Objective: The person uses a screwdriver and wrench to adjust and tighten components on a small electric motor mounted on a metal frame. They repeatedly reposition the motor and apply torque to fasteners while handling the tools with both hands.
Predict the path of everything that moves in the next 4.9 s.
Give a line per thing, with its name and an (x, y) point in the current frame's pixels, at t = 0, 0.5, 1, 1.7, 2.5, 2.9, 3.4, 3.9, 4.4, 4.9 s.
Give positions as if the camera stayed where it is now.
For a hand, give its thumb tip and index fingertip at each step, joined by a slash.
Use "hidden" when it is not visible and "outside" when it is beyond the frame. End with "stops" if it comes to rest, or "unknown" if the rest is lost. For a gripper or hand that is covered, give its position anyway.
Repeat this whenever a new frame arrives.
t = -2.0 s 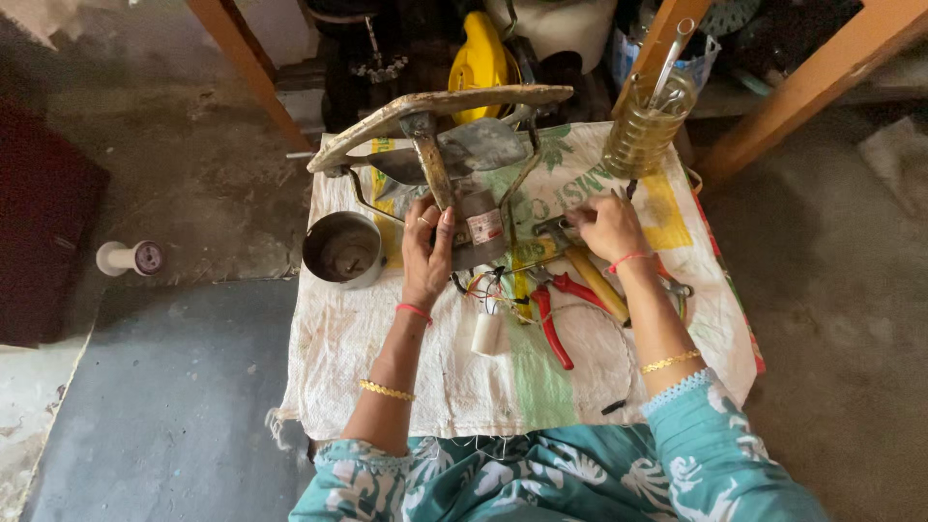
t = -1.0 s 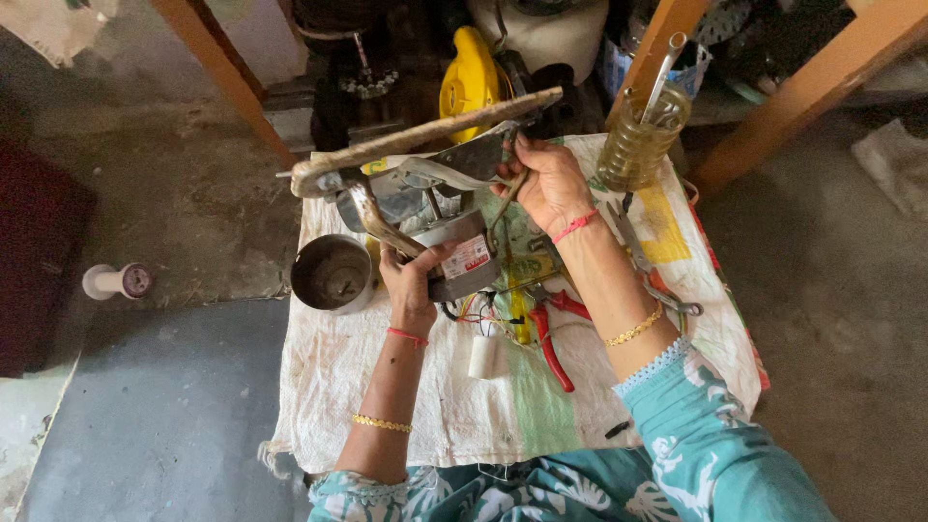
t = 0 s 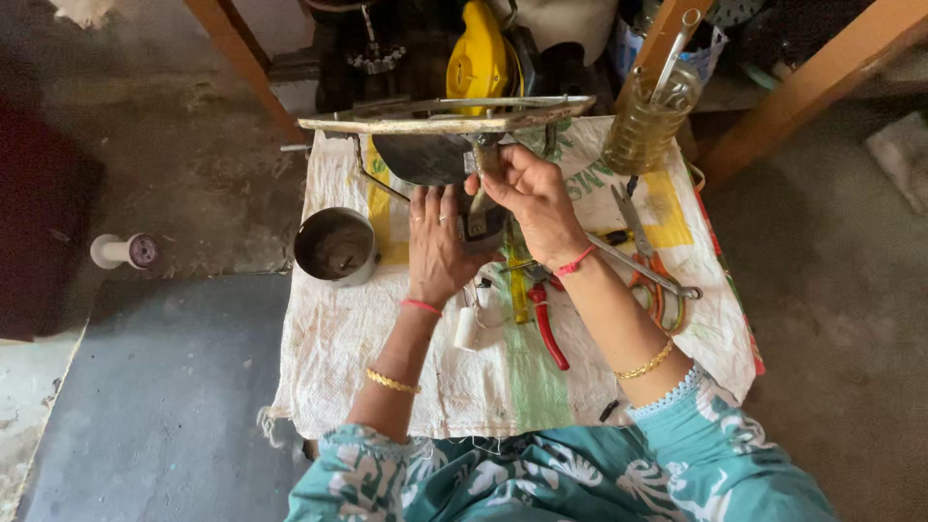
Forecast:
silver ring wrench: (639, 267) (633, 261) (557, 253) (531, 264) (547, 261) (530, 265) (546, 255) (530, 172) (536, 259) (525, 277)
left hand: (500, 253)/(451, 177) (475, 244)/(446, 177) (479, 239)/(447, 176) (471, 234)/(452, 173) (467, 247)/(446, 175) (467, 243)/(451, 175) (466, 247)/(458, 176) (464, 246)/(450, 175) (462, 241)/(452, 174) (466, 237)/(451, 174)
right hand: (484, 176)/(478, 168) (578, 228)/(584, 215) (512, 225)/(516, 217) (474, 227)/(485, 233) (488, 230)/(511, 244) (486, 231)/(499, 242) (485, 225)/(506, 235) (487, 214)/(491, 209) (486, 219)/(503, 228) (485, 228)/(495, 238)

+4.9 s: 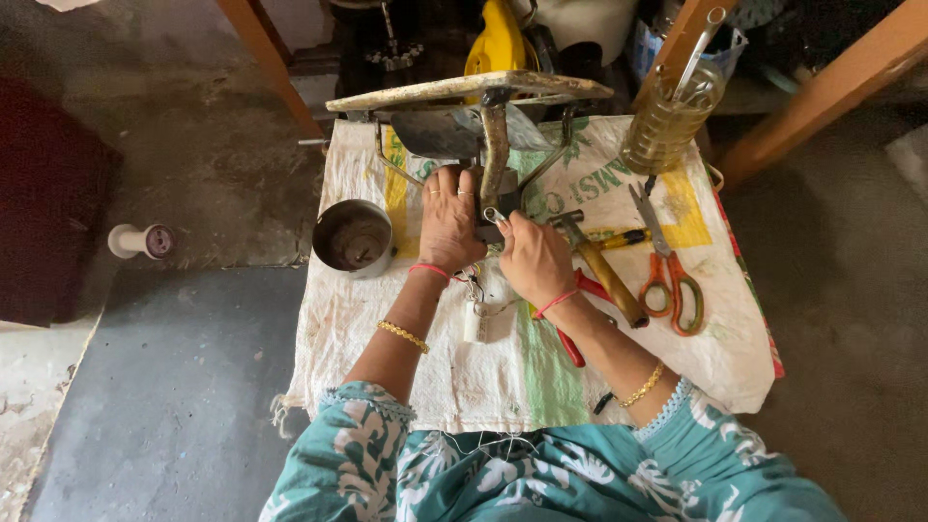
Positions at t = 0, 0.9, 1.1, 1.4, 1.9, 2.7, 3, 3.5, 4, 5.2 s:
silver ring wrench: (550, 268) (573, 234) (567, 170) (585, 189) (553, 264) (543, 273) (567, 180) (565, 163) (581, 213) (547, 271)
right hand: (503, 223)/(513, 234) (506, 219)/(514, 222) (506, 209)/(510, 209) (514, 204)/(530, 201) (499, 216)/(515, 231) (498, 218)/(506, 234) (505, 217)/(508, 215) (502, 208)/(521, 208) (505, 203)/(521, 208) (511, 219)/(520, 234)

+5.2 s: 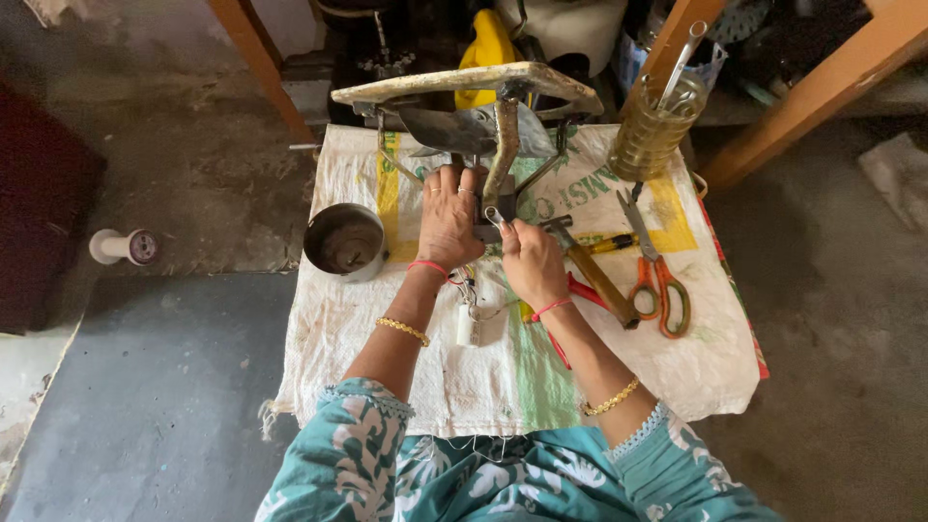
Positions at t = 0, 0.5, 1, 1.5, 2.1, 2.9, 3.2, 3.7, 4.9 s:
silver ring wrench: (538, 276) (535, 276) (553, 261) (569, 237) (581, 195) (519, 283) (543, 269) (541, 149) (537, 273)
right hand: (502, 224)/(511, 239) (496, 229)/(505, 242) (501, 219)/(514, 232) (501, 217)/(516, 226) (509, 182)/(515, 188) (492, 233)/(499, 242) (497, 223)/(508, 235) (491, 202)/(500, 198) (496, 231)/(504, 239)

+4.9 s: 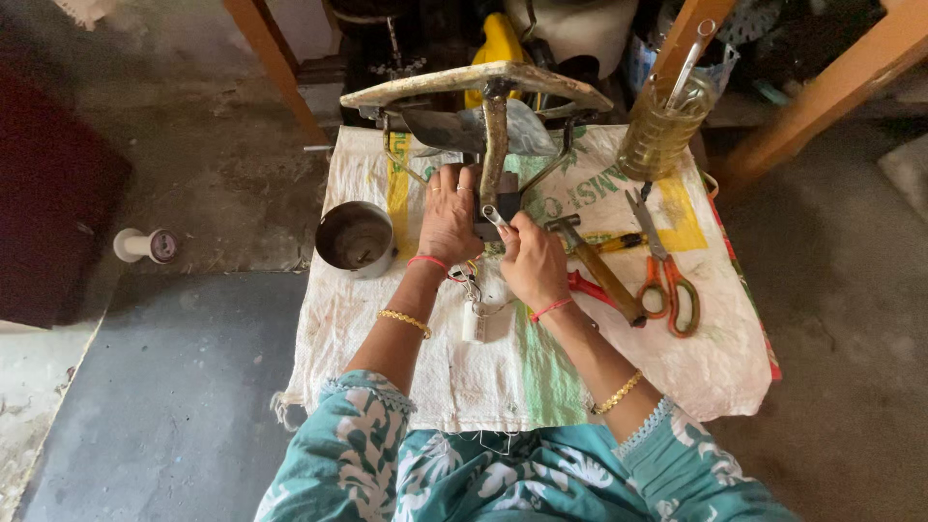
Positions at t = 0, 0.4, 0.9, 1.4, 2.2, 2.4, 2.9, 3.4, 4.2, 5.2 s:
electric fan motor with metal frame: (478, 148) (478, 147) (471, 149) (470, 151) (472, 152) (471, 152) (468, 152) (460, 158) (463, 158) (482, 169)
silver ring wrench: (542, 271) (553, 261) (561, 178) (550, 255) (535, 273) (540, 270) (561, 225) (587, 183) (625, 240) (625, 240)
left hand: (476, 235)/(472, 169) (477, 231)/(473, 167) (474, 240)/(465, 171) (472, 242)/(465, 172) (480, 232)/(467, 169) (476, 236)/(467, 171) (474, 241)/(461, 172) (479, 247)/(458, 176) (483, 200)/(446, 173) (422, 140)/(427, 136)
right hand: (502, 230)/(510, 237) (501, 216)/(511, 230) (498, 203)/(508, 205) (499, 222)/(510, 228) (494, 224)/(505, 239) (496, 222)/(509, 237) (499, 212)/(511, 217) (523, 191)/(525, 190) (585, 113)/(559, 129) (544, 196)/(548, 189)

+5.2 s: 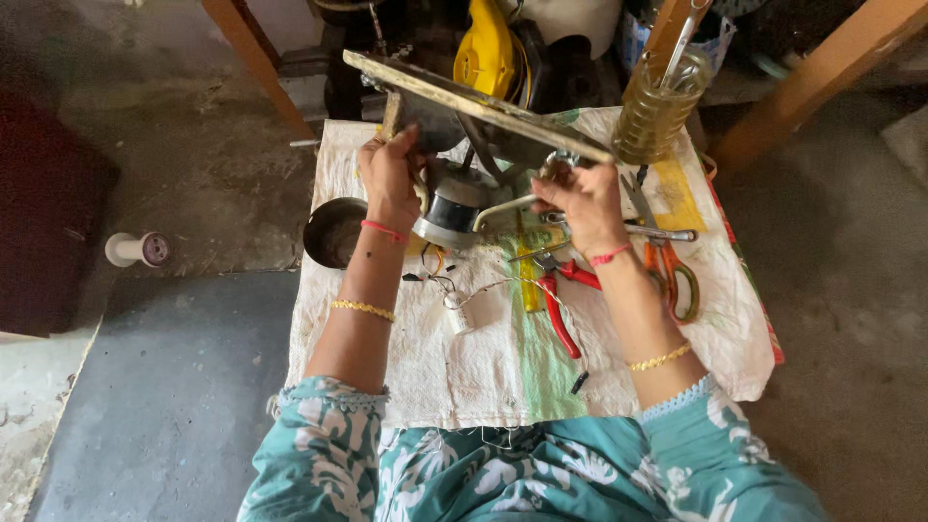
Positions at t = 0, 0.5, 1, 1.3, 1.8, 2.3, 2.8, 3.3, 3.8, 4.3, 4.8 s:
electric fan motor with metal frame: (471, 160) (467, 152) (460, 146) (493, 138) (448, 151) (429, 168) (418, 166) stops
silver ring wrench: (624, 228) (624, 228) (619, 226) (609, 223) (596, 216) (563, 221) (553, 224) (555, 210) (547, 169) (542, 157) (583, 154)
left hand: (409, 131)/(414, 127) (403, 155)/(409, 152) (428, 185)/(386, 186) (524, 212)/(516, 149) (501, 234)/(474, 159) (488, 238)/(451, 172) (483, 242)/(439, 167) (478, 245)/(443, 175) (473, 248)/(441, 177) (474, 248)/(437, 180) (472, 245)/(431, 173)
right hand: (536, 185)/(540, 177) (532, 148)/(535, 130) (605, 229)/(600, 221) (595, 217)/(590, 209) (561, 210)/(572, 209) (525, 209)/(539, 221) (508, 209)/(522, 218) (509, 211)/(525, 216) (512, 199)/(525, 194) (489, 205)/(524, 187) (521, 154)/(550, 170)

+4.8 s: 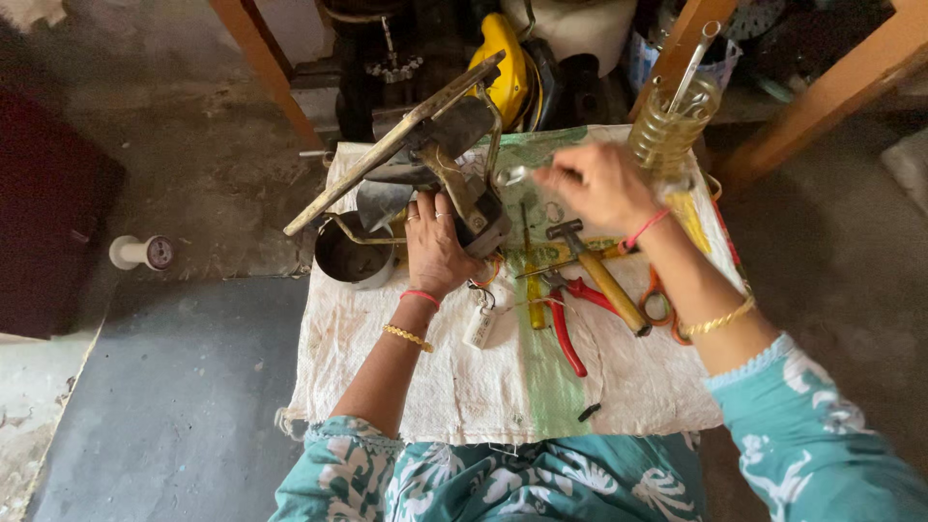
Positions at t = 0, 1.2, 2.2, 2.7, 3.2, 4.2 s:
silver ring wrench: (596, 180) (549, 265) (581, 193) (538, 276) (530, 278) (548, 164)
right hand: (533, 175)/(560, 191) (501, 234)/(518, 251) (533, 183)/(538, 193) (502, 237)/(511, 249) (495, 237)/(505, 253) (499, 208)/(507, 202)

